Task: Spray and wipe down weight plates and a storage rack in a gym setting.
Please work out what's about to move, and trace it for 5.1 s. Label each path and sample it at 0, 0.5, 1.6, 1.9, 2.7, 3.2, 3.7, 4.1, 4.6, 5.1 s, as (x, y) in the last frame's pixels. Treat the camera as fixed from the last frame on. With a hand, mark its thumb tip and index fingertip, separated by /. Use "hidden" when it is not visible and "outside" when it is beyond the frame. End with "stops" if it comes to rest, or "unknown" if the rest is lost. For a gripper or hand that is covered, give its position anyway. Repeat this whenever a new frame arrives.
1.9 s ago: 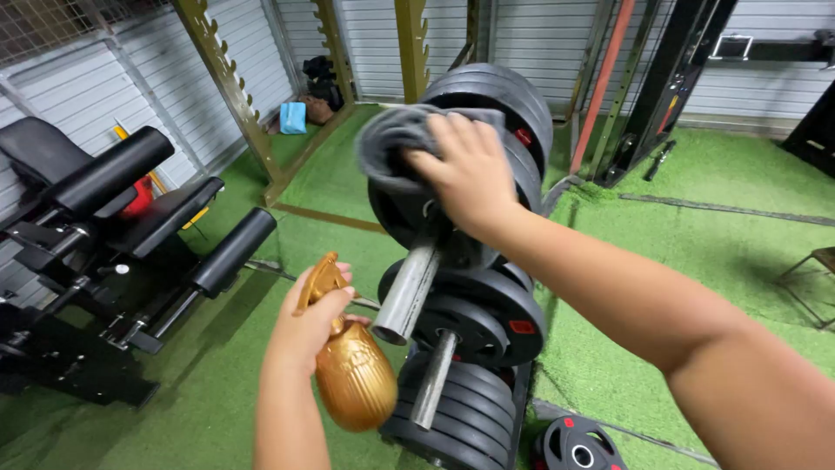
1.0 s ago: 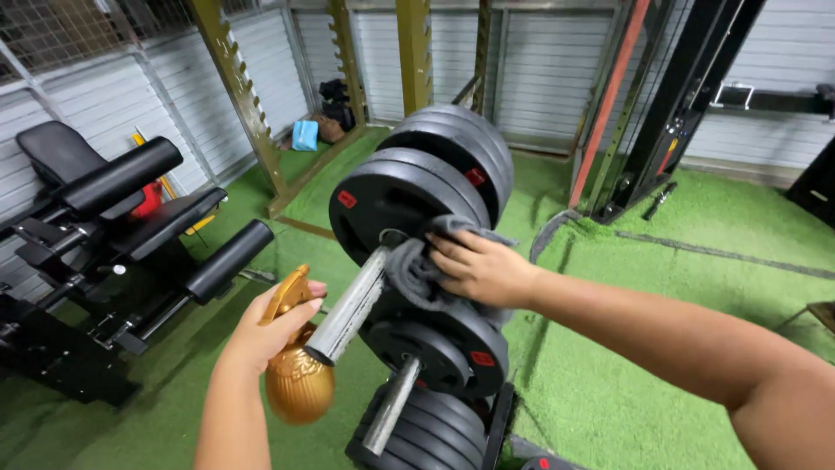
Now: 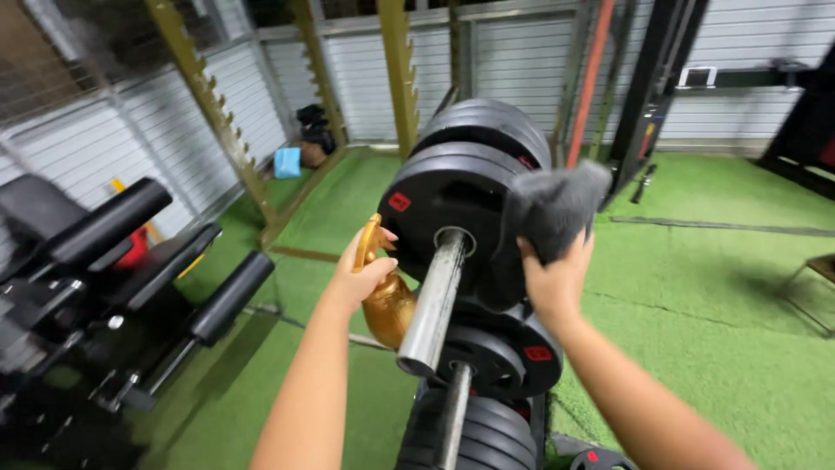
gold spray bottle: (386, 295) (381, 273) (337, 322) (333, 343) (328, 316) (351, 342) (340, 346) (351, 334) (319, 340) (276, 336)
gray cleaning cloth: (541, 222) (527, 237) (513, 256) (385, 204) (522, 337) (524, 245) (488, 331) (375, 223) (380, 211) (398, 297)
black weight plate with grip holes and red labels: (454, 238) (446, 231) (422, 289) (411, 305) (440, 281) (441, 286) stops
left hand: (392, 263)/(389, 237) (381, 241)/(378, 215) (342, 285)/(347, 227) (332, 301)/(339, 262) (333, 282)/(349, 244) (347, 308)/(359, 247) (335, 315)/(357, 276) (344, 296)/(360, 259) (312, 308)/(338, 260) (277, 310)/(311, 253)
right hand: (520, 242)/(580, 214) (504, 230)/(537, 206) (489, 287)/(504, 236) (391, 259)/(400, 213) (517, 333)/(514, 339) (484, 265)/(508, 244) (503, 340)/(483, 340) (371, 279)/(358, 212) (339, 234)/(328, 203) (334, 321)/(317, 273)

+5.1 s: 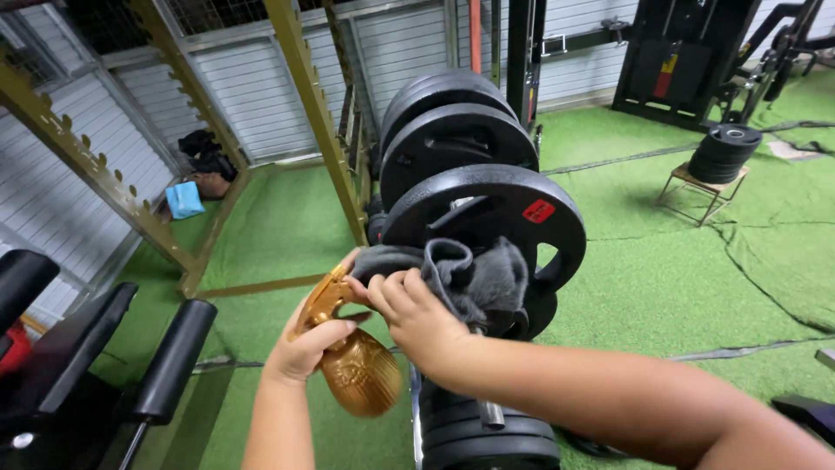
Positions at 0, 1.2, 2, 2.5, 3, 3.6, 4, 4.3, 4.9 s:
gold spray bottle: (351, 358) (398, 343) (426, 343) (477, 352) (484, 368) (493, 367) (539, 374) (542, 384) (543, 392)
gray cleaning cloth: (459, 277) (553, 295) (525, 176) (451, 201) (476, 203) (527, 202) (547, 276) (552, 318) (580, 297)
black weight plate with grip holes and red labels: (480, 261) (452, 265) (485, 273) (505, 270) (497, 269) (511, 267) (497, 281) (478, 293) (490, 295)
left hand: (344, 329)/(355, 258) (393, 306)/(350, 231) (423, 311)/(379, 246) (467, 304)/(463, 271) (477, 331)/(408, 253) (486, 327)/(433, 255) (534, 331)/(471, 265) (536, 340)/(462, 269) (536, 347)/(459, 281)
right hand: (398, 324)/(363, 280) (554, 239)/(532, 243) (543, 166)/(498, 160) (478, 215)/(451, 217) (485, 213)/(463, 222) (535, 194)/(484, 178) (547, 262)/(504, 264) (486, 284)/(471, 314) (529, 286)/(497, 291)

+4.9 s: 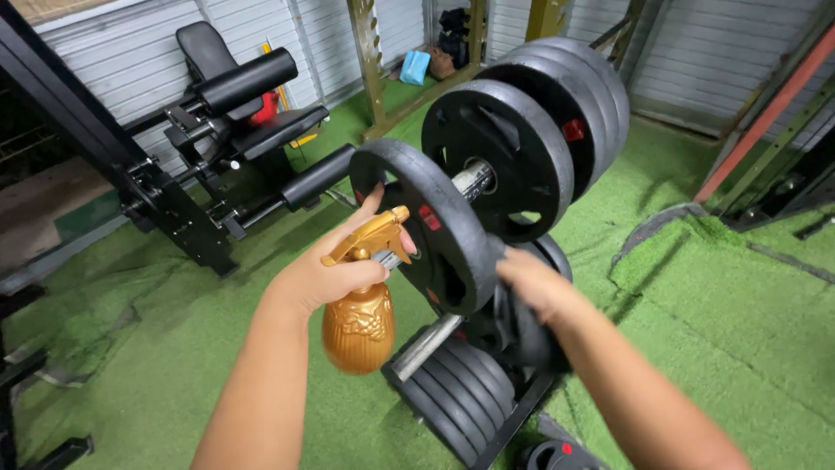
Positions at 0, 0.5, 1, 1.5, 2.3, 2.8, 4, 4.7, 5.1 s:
gold spray bottle: (360, 308) (358, 332) (366, 317) (315, 259) (334, 283) (251, 313) (584, 384) (618, 265) (612, 253)
gray cleaning cloth: (522, 313) (523, 320) (523, 327) (509, 300) (487, 319) (424, 316) (832, 381) outside (814, 210)
black weight plate with grip holes and red labels: (417, 231) (422, 248) (427, 241) (426, 234) (413, 250) (334, 260) (717, 313) (749, 206) (704, 176)
left hand: (377, 274)/(383, 192) (379, 294)/(406, 264) (387, 279)/(396, 198) (316, 225)/(333, 172) (329, 251)/(351, 214) (248, 274)/(268, 241) (577, 346)/(586, 313) (623, 229)/(623, 181) (608, 219)/(603, 181)
right hand: (477, 262)/(459, 249) (438, 248)/(420, 245) (508, 272)/(488, 256) (481, 270)/(507, 237) (463, 290)/(493, 262) (390, 289)/(419, 251) (807, 313)/(787, 276) outside/(828, 184) (777, 149)/(763, 140)

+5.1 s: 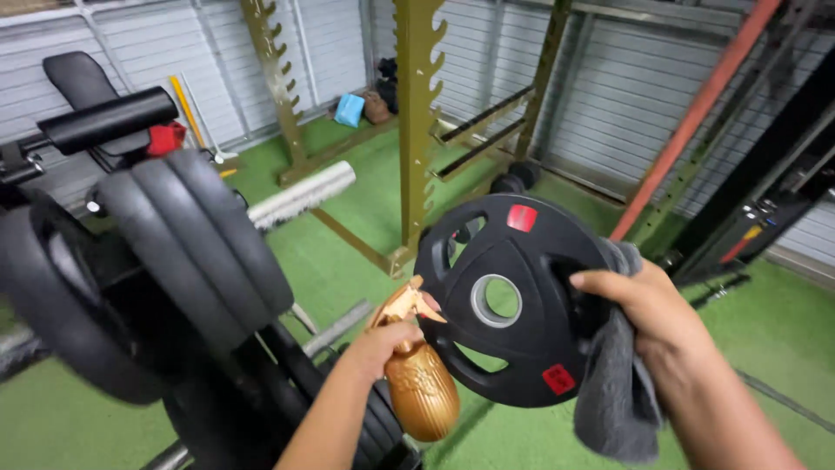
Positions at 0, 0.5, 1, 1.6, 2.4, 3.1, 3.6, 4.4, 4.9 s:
gold spray bottle: (416, 375) (430, 341) (424, 329) (407, 321) (406, 350) (483, 320) (456, 258) (440, 238) (398, 250)
gray cleaning cloth: (617, 359) (567, 249) (510, 200) (451, 187) (405, 206) (450, 168) (406, 203) (360, 213) (333, 220)
black weight plate with grip holes and red labels: (501, 300) (478, 242) (440, 217) (399, 210) (379, 214) (373, 200) (353, 204) (352, 172) (310, 188)
left hand: (414, 332)/(425, 282) (423, 309)/(428, 272) (419, 304)/(423, 278) (394, 299)/(395, 270) (403, 325)/(389, 282) (481, 310)/(471, 259) (448, 210)/(432, 193) (440, 203)/(426, 181) (389, 214)/(374, 197)
right hand: (581, 277)/(576, 260) (510, 188)/(505, 190) (445, 156)/(451, 163) (371, 147)/(395, 146) (335, 156)/(364, 150) (446, 106)/(453, 91) (403, 214)/(393, 216) (369, 237)/(361, 235) (344, 244)/(335, 241)

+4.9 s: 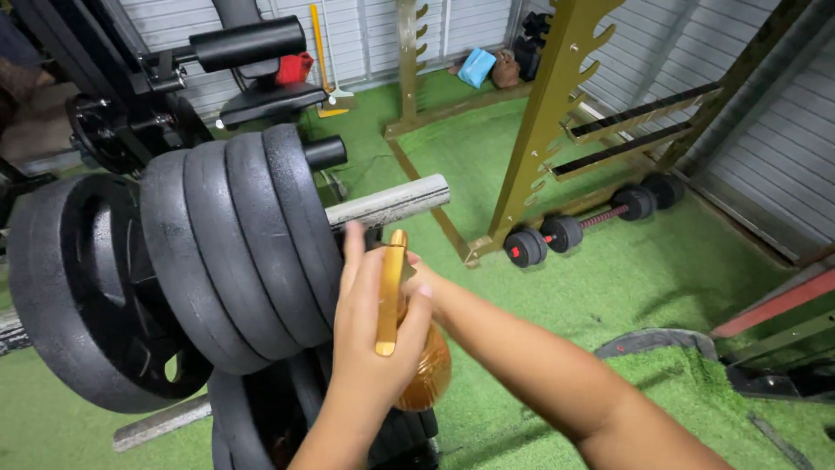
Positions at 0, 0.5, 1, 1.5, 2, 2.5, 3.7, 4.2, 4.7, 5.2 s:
gold spray bottle: (417, 350) (456, 381) (556, 404) (597, 428) (591, 462) (445, 436) (252, 404) (243, 390) (245, 369) (267, 354)
gray cleaning cloth: (374, 239) (545, 284) (590, 310) (642, 342) (633, 371) (536, 347) (347, 227) (330, 197) (336, 260) (338, 210)
black weight plate with grip holes and red labels: (309, 232) (297, 200) stops
left hand: (418, 288)/(403, 259) (491, 321)/(482, 284) (581, 351)/(574, 291) (619, 383)/(613, 334) (629, 416)/(618, 374) (484, 382)/(493, 358) (289, 321)/(284, 220) (281, 323)/(280, 225) (278, 322)/(288, 224) (288, 307)/(303, 216)
right hand: (380, 274)/(372, 264) (558, 236)/(502, 239) (604, 266)/(592, 252) (657, 288)/(634, 288) (643, 320)/(614, 311) (565, 309)/(532, 298) (344, 249)/(351, 206) (288, 132)/(276, 110) (341, 273)/(347, 233) (348, 218)/(343, 177)

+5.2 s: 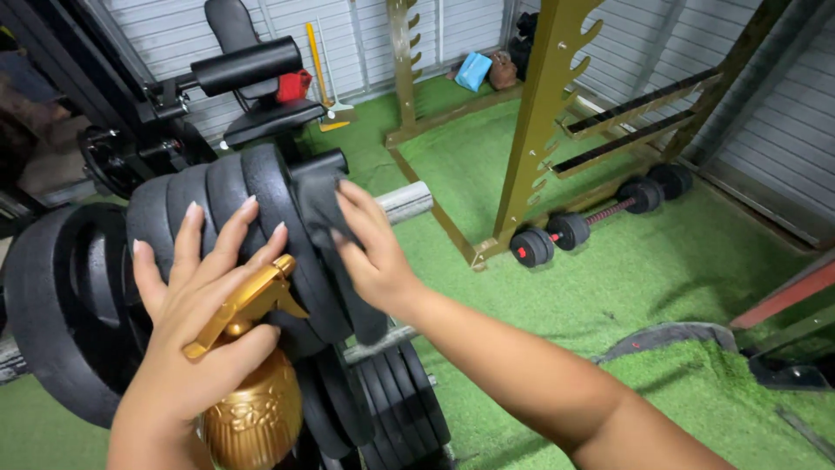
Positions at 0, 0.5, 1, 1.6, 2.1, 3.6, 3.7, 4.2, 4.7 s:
gold spray bottle: (252, 389) (269, 377) (242, 390) (247, 416) outside outside outside outside outside
gray cleaning cloth: (329, 228) (336, 207) (377, 342) (383, 271) (274, 249) (246, 308) (235, 290) (323, 230) (403, 320)
left hand: (274, 336)/(286, 242) (294, 318)/(303, 227) (282, 317)/(284, 230) (292, 358)/(286, 264) (156, 448)/(163, 378) (49, 447)/(98, 377) (29, 449)/(64, 379) (9, 432)/(50, 339) (107, 410)/(149, 361)
right hand: (340, 236)/(332, 195) (321, 182)/(313, 147) (378, 305)/(372, 266) (380, 289)/(408, 250) (213, 290)/(179, 251) (222, 349)/(174, 307) (220, 340)/(174, 286) (266, 175)/(327, 130) (431, 317)/(467, 303)

